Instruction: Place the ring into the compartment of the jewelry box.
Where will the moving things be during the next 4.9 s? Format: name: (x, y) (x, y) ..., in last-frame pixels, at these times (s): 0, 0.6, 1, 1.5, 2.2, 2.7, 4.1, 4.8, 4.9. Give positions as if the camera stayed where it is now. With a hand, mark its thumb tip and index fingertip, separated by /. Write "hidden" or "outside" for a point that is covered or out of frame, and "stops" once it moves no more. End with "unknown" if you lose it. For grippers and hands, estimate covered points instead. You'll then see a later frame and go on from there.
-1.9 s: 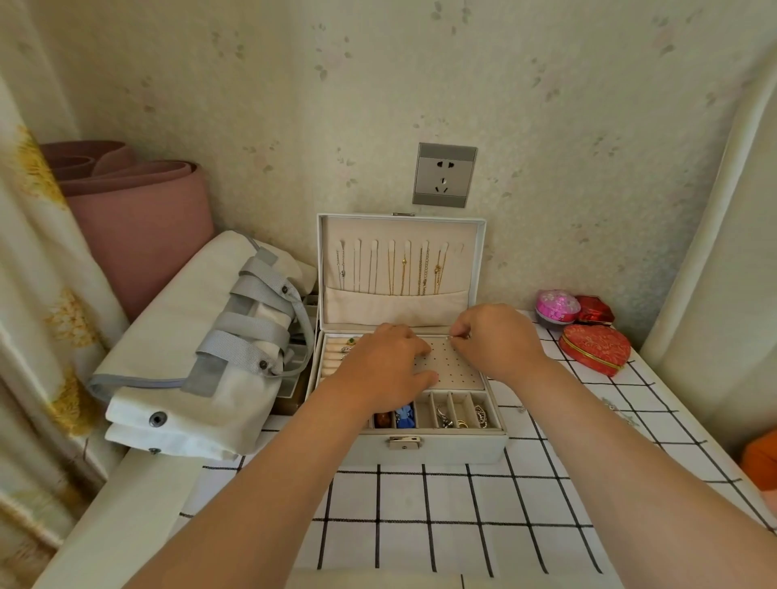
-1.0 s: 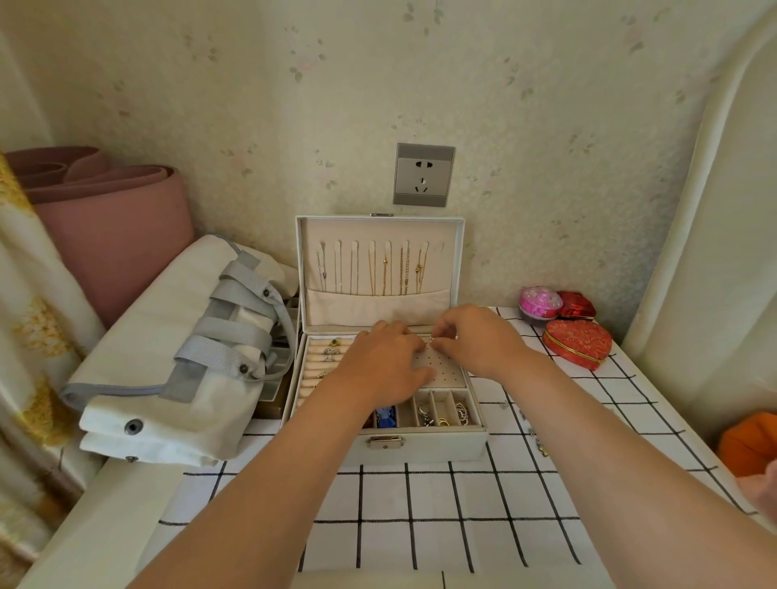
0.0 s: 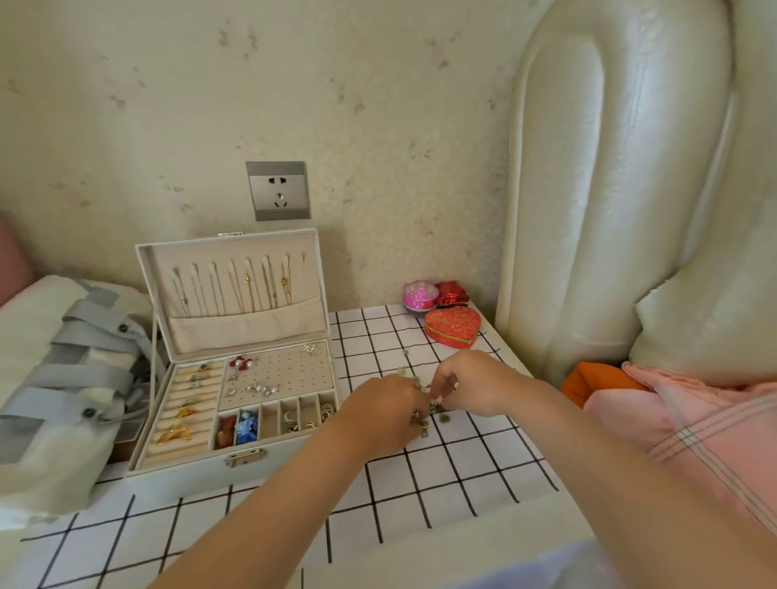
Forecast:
gold heart earring: hidden hidden hidden (438, 404) (408, 373) (333, 341) (251, 366) (298, 358) (296, 359)
gold heart earring: hidden hidden (427, 377) (422, 389) (400, 372) (320, 345) hidden hidden hidden
left hand: (422, 419)/(431, 407) (430, 412)/(433, 401) (438, 386)/(433, 372) (423, 382)/(423, 380) (408, 371)/(411, 358) (320, 344)/(324, 342) (221, 360)/(227, 356) (253, 368)/(260, 361) (253, 368)/(258, 360)
right hand: (445, 400)/(430, 400) (439, 422)/(438, 418) (427, 377)/(428, 384) (443, 416)/(436, 401) (410, 376)/(410, 377) (337, 343)/(332, 336) (255, 362)/(253, 361) (301, 357)/(299, 357) (300, 358)/(297, 358)

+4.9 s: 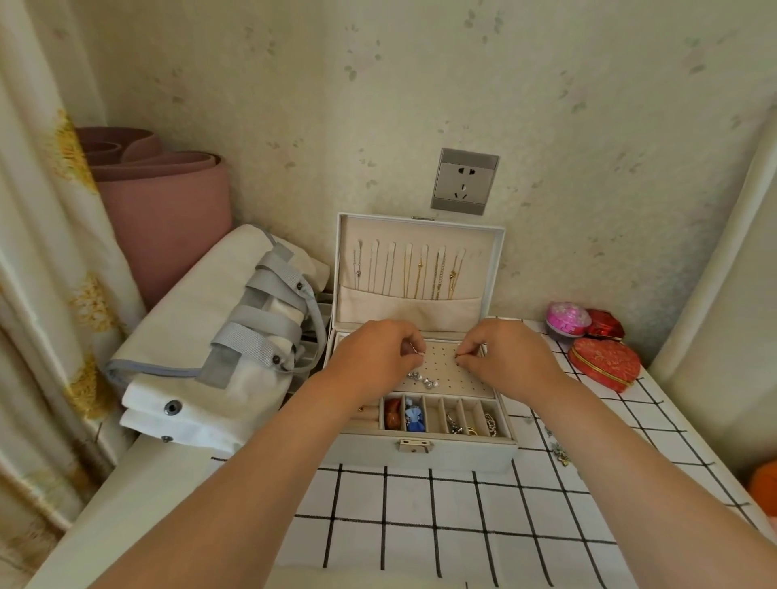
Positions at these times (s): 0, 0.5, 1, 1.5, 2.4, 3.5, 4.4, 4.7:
gold heart earring: hidden (437, 334) (461, 331) (461, 330) (463, 365) (469, 372) stops
left hand: (421, 356)/(426, 349) (441, 335)/(441, 333) (456, 326)/(462, 324) (462, 326)/(459, 322) (455, 368)/(467, 359) (473, 371)/(481, 343) (573, 438)/(571, 440) (573, 443)/(577, 443)
right hand: (459, 356)/(456, 355) (471, 333)/(458, 328) (465, 336)/(464, 329) (459, 344)/(453, 330) (474, 365)/(464, 364) (495, 358)/(489, 342) (593, 466)/(576, 461) (593, 471)/(581, 463)

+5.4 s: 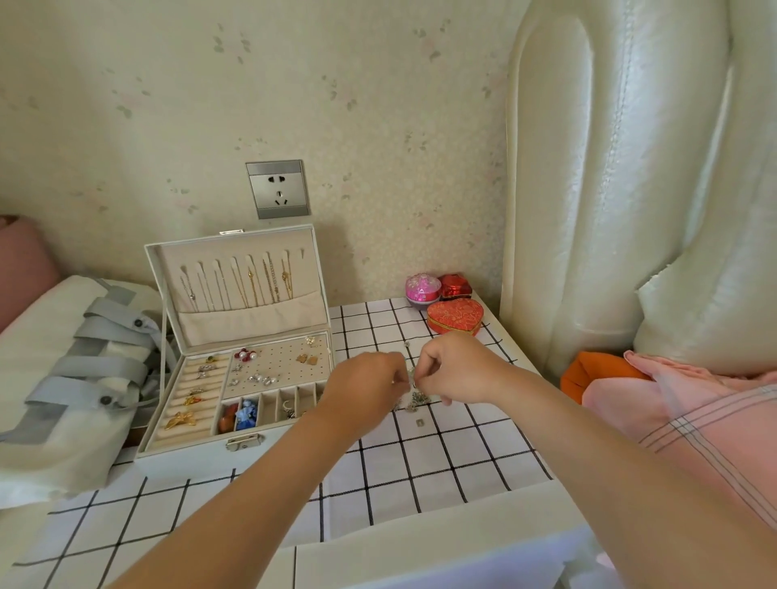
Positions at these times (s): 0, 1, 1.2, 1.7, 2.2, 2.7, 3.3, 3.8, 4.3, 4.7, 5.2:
red stud earring: (416, 381) (258, 346) (243, 343) (239, 339) (221, 331) (214, 324) (216, 326) (217, 328) (210, 323) (208, 321) (250, 344)
left hand: (409, 378)/(405, 378) (260, 347)/(265, 343) (247, 342)/(251, 342) (226, 342)/(231, 342) (214, 331)/(218, 326) (214, 327)/(224, 314) (220, 330)/(220, 322) (217, 328)/(226, 318) (211, 324)/(215, 328) (208, 320)/(218, 320) (211, 335)/(204, 340)
right hand: (427, 384)/(421, 387) (260, 352)/(260, 339) (246, 351)/(244, 341) (247, 342)/(242, 354) (224, 324)/(225, 335) (223, 321)/(219, 326) (222, 334)/(223, 324) (224, 338)/(228, 322) (227, 326)/(223, 319) (215, 326)/(215, 315) (257, 337)/(256, 340)

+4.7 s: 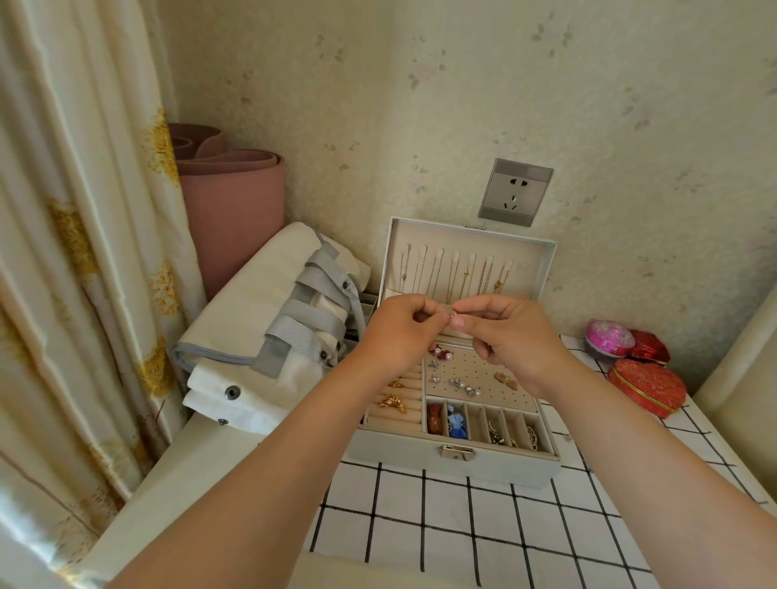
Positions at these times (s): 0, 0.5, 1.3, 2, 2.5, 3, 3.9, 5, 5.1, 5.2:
red stud earring: (453, 316) (453, 344) (454, 352) stops
red stud earring: hidden hidden (452, 327) (459, 322) (458, 321) (472, 347) (466, 358) stops
left hand: (450, 313)/(454, 316) (441, 328)/(435, 331) (452, 326)/(448, 326) (455, 321)/(462, 315) (457, 320)/(465, 327) (450, 343)/(456, 334) (461, 361)/(462, 341) (608, 406)/(606, 401) (613, 426)/(616, 425) (611, 441)/(617, 440)
right hand: (453, 321)/(452, 309) (458, 339)/(454, 340) (457, 330)/(447, 323) (462, 325)/(457, 318) (459, 324)/(460, 312) (474, 347)/(467, 347) (473, 356)/(465, 352) (616, 434)/(606, 425) (631, 454)/(616, 445) (633, 463)/(615, 448)

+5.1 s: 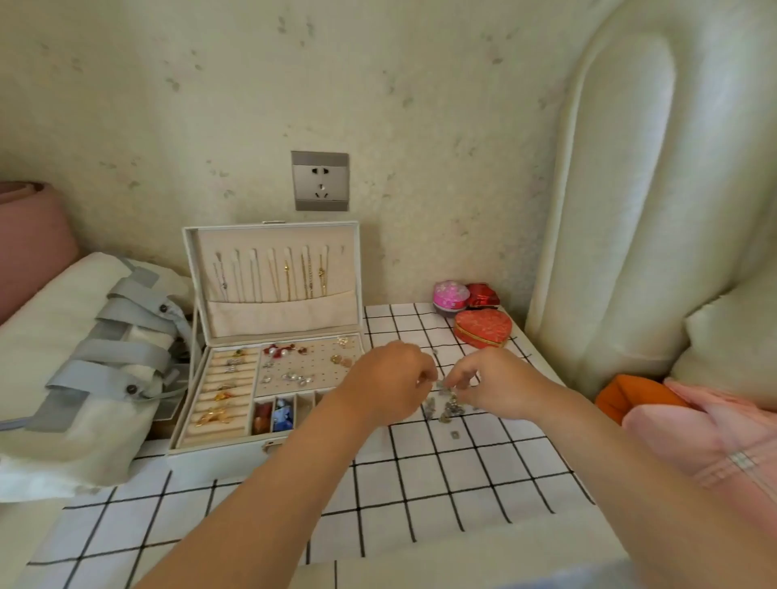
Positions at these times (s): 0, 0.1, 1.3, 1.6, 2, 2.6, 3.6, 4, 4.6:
silver stud earring: hidden hidden (448, 416) (449, 416) (421, 376) (309, 352) (250, 324) (250, 326) (273, 356)
silver stud earring: hidden hidden (432, 403) (430, 380) (407, 348) (279, 336) hidden hidden hidden
left hand: (428, 375)/(436, 373) (433, 388)/(442, 385) (431, 397)/(435, 397) (427, 377)/(431, 379) (403, 345)/(409, 338) (281, 333)/(279, 335) (262, 320)/(268, 322) (261, 320)/(267, 323) (261, 361)/(278, 354)
right hand: (456, 394)/(444, 390) (459, 401)/(444, 393) (456, 409)/(438, 406) (443, 420)/(440, 416) (418, 373)/(419, 374) (312, 352)/(313, 355) (266, 334)/(264, 313) (267, 326)/(265, 312) (289, 348)/(292, 358)

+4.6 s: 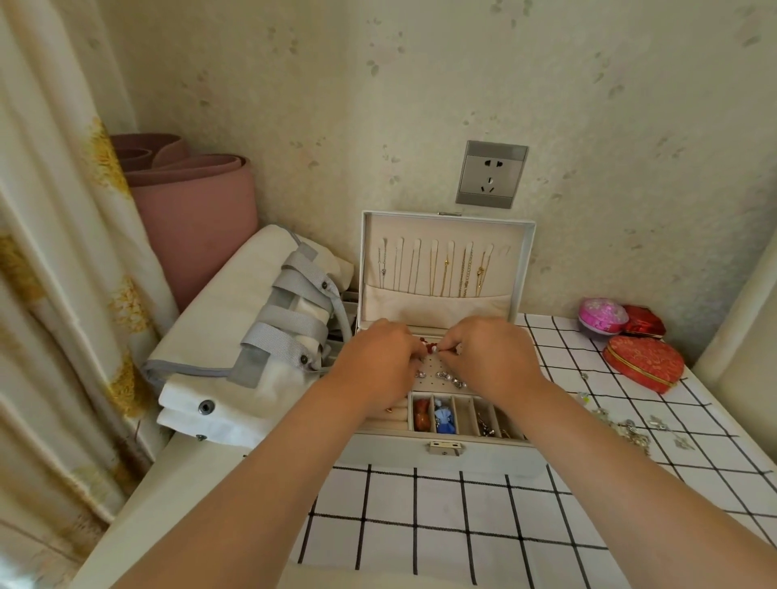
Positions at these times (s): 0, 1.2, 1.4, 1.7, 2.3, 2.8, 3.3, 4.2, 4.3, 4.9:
silver stud earring: hidden hidden (450, 342) (451, 317) (442, 309) (440, 320) (459, 358) (461, 359) (462, 359) (467, 361)
left hand: (417, 354)/(429, 350) (433, 355)/(451, 338) (446, 347)/(462, 332) (452, 319)/(457, 307) (438, 310)/(443, 305) (440, 309)/(443, 316) (443, 363)/(450, 350) (446, 365)/(454, 342) (446, 366)/(455, 343) (485, 351)/(485, 333)
right hand: (442, 346)/(443, 356) (456, 368)/(451, 368) (451, 341)/(451, 345) (450, 312)/(444, 313) (444, 314)/(440, 307) (438, 322)/(436, 313) (455, 353)/(460, 356) (466, 359)/(465, 364) (469, 358)/(463, 361) (495, 348)/(490, 340)

